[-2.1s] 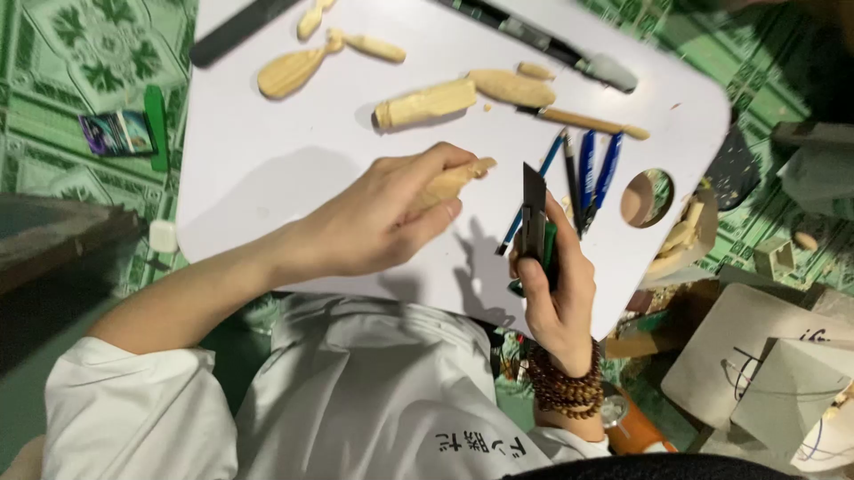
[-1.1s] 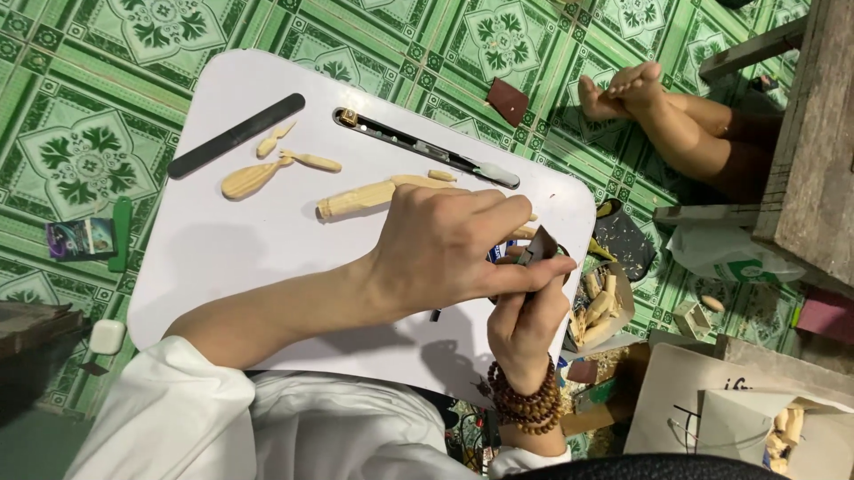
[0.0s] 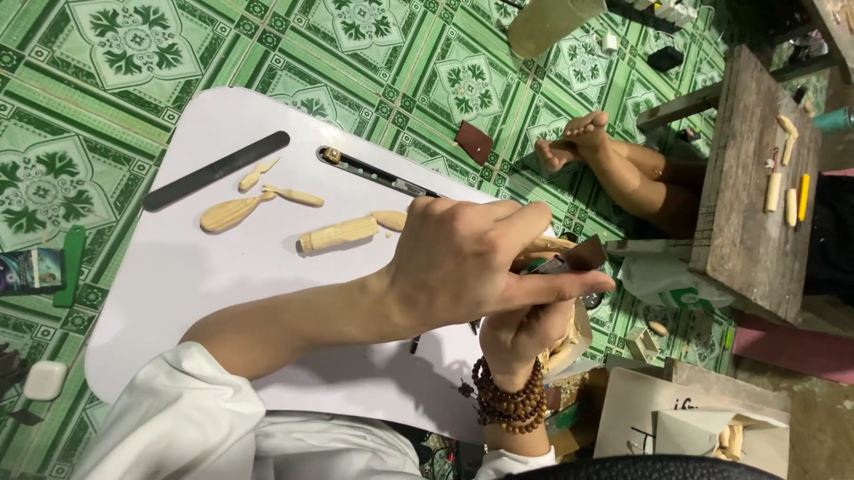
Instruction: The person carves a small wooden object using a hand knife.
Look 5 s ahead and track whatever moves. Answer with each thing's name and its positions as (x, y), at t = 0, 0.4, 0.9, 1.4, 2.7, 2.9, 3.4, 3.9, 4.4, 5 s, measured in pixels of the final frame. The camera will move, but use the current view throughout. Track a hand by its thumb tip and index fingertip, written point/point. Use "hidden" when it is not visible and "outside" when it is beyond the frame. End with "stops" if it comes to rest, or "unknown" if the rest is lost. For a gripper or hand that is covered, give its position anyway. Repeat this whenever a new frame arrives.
green-handled utility knife: (556, 267) (560, 260) (544, 259) (561, 261) (546, 261) (545, 260) (531, 256) (544, 253) (534, 250) (552, 254)
small wooden carving piece: (540, 247) (543, 233) (543, 222) (542, 211) (515, 224) (513, 223) (519, 228) (527, 225) (525, 224) (550, 204)
left hand: (601, 298)/(503, 266) (599, 295)/(508, 257) (598, 262)/(520, 232) (539, 243)/(547, 223) (564, 281)/(496, 239) (572, 276)/(490, 243) (576, 268)/(500, 235) (588, 273)/(495, 247) (580, 261)/(500, 237) (541, 254)/(547, 211)
right hand: (602, 289)/(534, 257) (575, 266)/(534, 268) (532, 283)/(581, 267) (561, 284)/(569, 240) (559, 294)/(551, 249) (552, 289)/(543, 256) (546, 286)/(518, 294) (554, 288)/(532, 300) (548, 286)/(516, 295) (547, 269)/(564, 231)

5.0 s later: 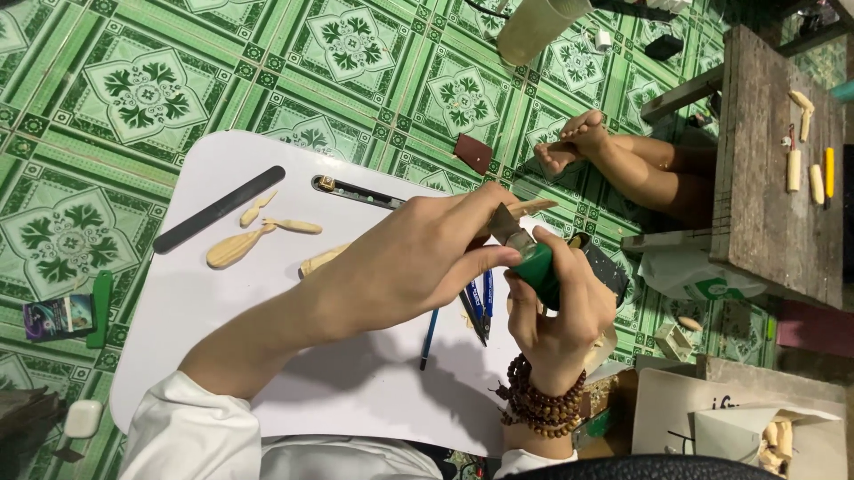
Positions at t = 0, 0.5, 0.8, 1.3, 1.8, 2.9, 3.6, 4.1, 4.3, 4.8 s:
green-handled utility knife: (531, 259) (537, 251) (542, 265) (529, 258) (549, 267) (541, 248) (541, 251) (548, 265) (539, 256) (520, 256)
small wooden carving piece: (518, 211) (512, 207) (498, 205) (497, 225) (503, 208) (516, 205) (530, 202) (507, 219) (499, 226) (495, 234)
left hand: (514, 260)/(516, 218) (523, 251)/(496, 230) (533, 286)/(525, 201) (544, 271)/(484, 240) (542, 289)/(507, 228) (532, 245)/(488, 234) (526, 245)/(547, 193) (543, 272)/(502, 246) (547, 276)/(484, 247) (551, 265)/(486, 248)
right hand: (526, 275)/(542, 235) (525, 267)/(557, 227) (555, 297)/(536, 235) (547, 275)/(517, 288) (550, 291)/(541, 234) (527, 260)/(565, 226) (529, 253)/(566, 224) (561, 291)/(532, 241) (554, 284)/(522, 242) (532, 293)/(530, 281)

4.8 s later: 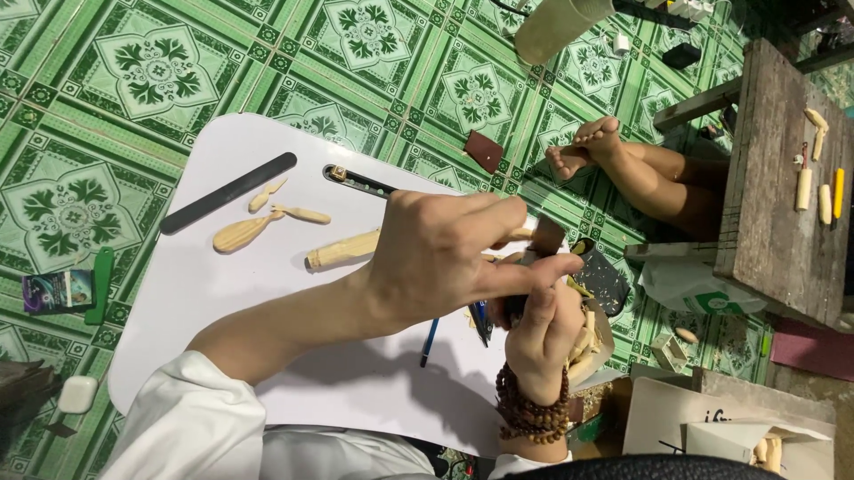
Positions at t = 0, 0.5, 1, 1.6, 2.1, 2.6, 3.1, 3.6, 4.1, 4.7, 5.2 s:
green-handled utility knife: (532, 259) (547, 265) (542, 265) (540, 262) (549, 260) (540, 255) (535, 255) (549, 263) (543, 262) (559, 261) (565, 265)
small wooden carving piece: (515, 236) (511, 234) (520, 239) (519, 237) (524, 233) (520, 231) (521, 233) (507, 240) (503, 241) (519, 225) (555, 213)
left hand: (572, 272)/(505, 249) (577, 296)/(473, 262) (584, 289)/(478, 264) (579, 279)/(483, 252) (587, 288)/(481, 251) (576, 277)/(478, 259) (580, 268)/(496, 246) (571, 293)/(470, 270) (569, 286)/(466, 265) (569, 298)/(509, 259) (544, 253)/(570, 213)
right hand: (542, 297)/(540, 285) (552, 295)/(539, 261) (549, 302)/(537, 305) (544, 296)/(578, 249) (551, 297)/(534, 293) (547, 296)/(520, 293) (547, 291)/(528, 300) (553, 299)/(539, 299) (548, 298)/(532, 295) (555, 302)/(532, 314) (552, 277)/(591, 244)

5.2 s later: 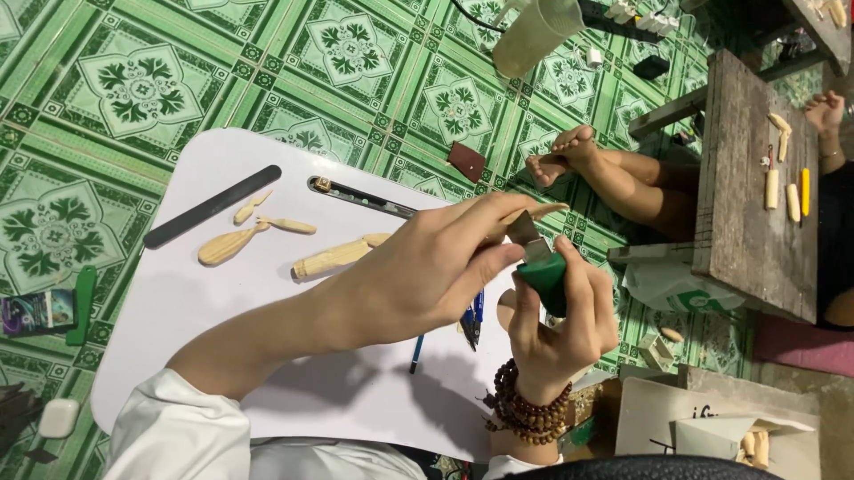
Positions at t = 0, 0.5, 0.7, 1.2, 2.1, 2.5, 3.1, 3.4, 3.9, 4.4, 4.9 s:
green-handled utility knife: (540, 265) (547, 273) (533, 267) (536, 263) (530, 263) (512, 262) (505, 262) (519, 264) (513, 266) (534, 275) (556, 274)
small wooden carving piece: (526, 215) (509, 206) (513, 209) (507, 216) (491, 227) (485, 226) (485, 238) (493, 235) (494, 241) (530, 233) (505, 220)
left hand: (518, 253)/(540, 214) (531, 275)/(527, 196) (529, 264)/(534, 198) (525, 252)/(511, 226) (549, 273)/(465, 248) (542, 268)/(459, 245) (539, 263)/(457, 263) (552, 274)/(461, 256) (546, 265)/(465, 257) (530, 287)/(502, 262) (542, 285)/(521, 228)
right hand: (528, 277)/(564, 244) (536, 291)/(564, 241) (525, 284)/(551, 235) (528, 276)/(568, 240) (526, 289)/(510, 287) (517, 294)/(497, 298) (516, 294)/(497, 254) (531, 295)/(504, 274) (520, 302)/(532, 252) (524, 292)/(548, 246) (542, 293)/(568, 242)

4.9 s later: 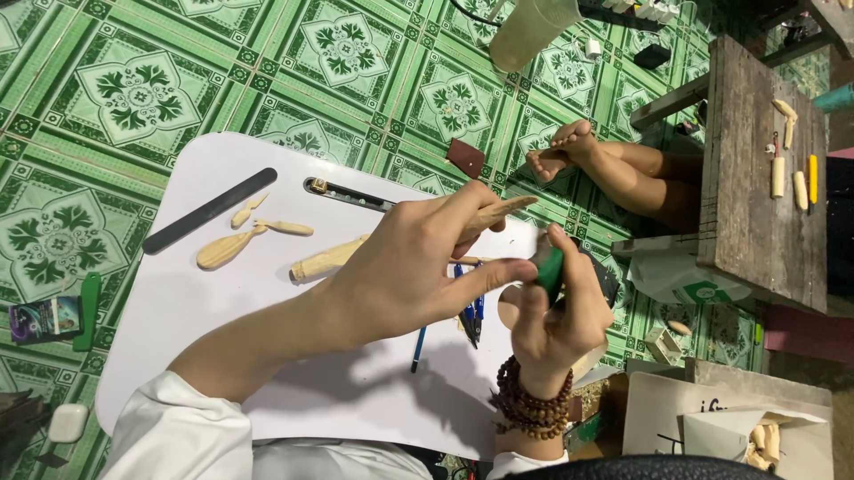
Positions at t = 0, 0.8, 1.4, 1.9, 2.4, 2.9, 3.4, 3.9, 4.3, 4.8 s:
green-handled utility knife: (548, 267) (520, 256) (525, 265) (531, 267) (526, 261) (517, 260) (508, 263) (510, 262) (523, 265) (531, 253)
small wooden carving piece: (492, 213) (479, 235) (481, 229) (484, 229) (472, 216) (468, 233) (471, 237) (472, 240) (491, 223) (493, 209)
left hand: (531, 279)/(509, 221) (529, 265)/(472, 248) (524, 294)/(480, 253) (521, 266)/(465, 241) (521, 277)/(454, 238) (528, 280)/(441, 260) (536, 274)/(447, 264) (533, 274)/(447, 264) (523, 276)/(492, 241) (529, 257)/(501, 235)
right hand: (534, 287)/(560, 235) (533, 282)/(515, 281) (516, 294)/(534, 248) (524, 286)/(554, 246) (521, 289)/(531, 240) (525, 294)/(507, 257) (521, 295)/(515, 305) (525, 291)/(513, 306) (511, 291)/(527, 244) (511, 268)/(515, 228)

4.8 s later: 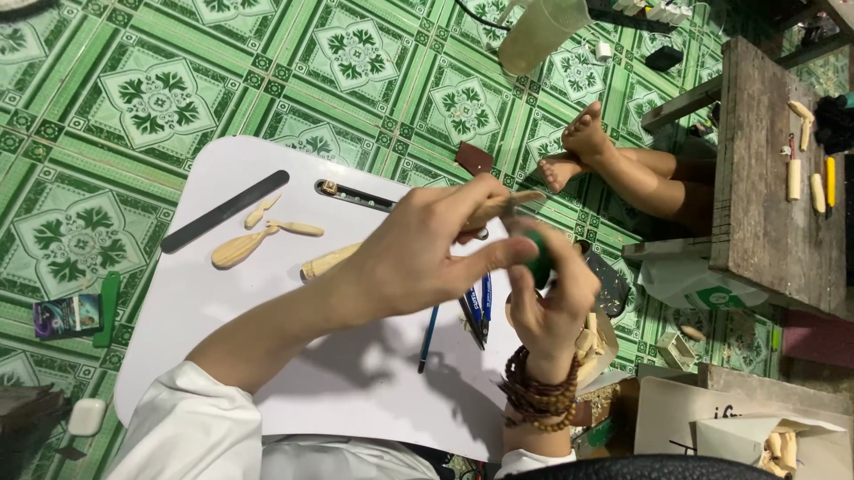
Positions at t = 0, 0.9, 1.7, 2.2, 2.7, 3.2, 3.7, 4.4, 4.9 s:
green-handled utility knife: (535, 252) (557, 258) (521, 255) (525, 250) (519, 248) (518, 252) (527, 250) (516, 265) (533, 262)
small wooden carving piece: (496, 207) (512, 214) (490, 232) (490, 228) (490, 228) (493, 230) (490, 232) (488, 238) (487, 242)
left hand: (531, 254)/(505, 233) (508, 225)/(533, 221) (540, 270)/(465, 255) (546, 270)/(452, 257) (540, 253)/(457, 254) (543, 264)/(470, 250) (542, 272)/(457, 259) (540, 258)/(472, 256) (541, 271)/(459, 264)
right hand: (515, 267)/(520, 228) (559, 286)/(559, 230) (534, 289)/(528, 253) (536, 279)/(519, 269) (533, 272)/(515, 280) (533, 277)/(513, 262) (536, 277)/(556, 227) (538, 286)/(516, 281) (547, 291)/(534, 278)

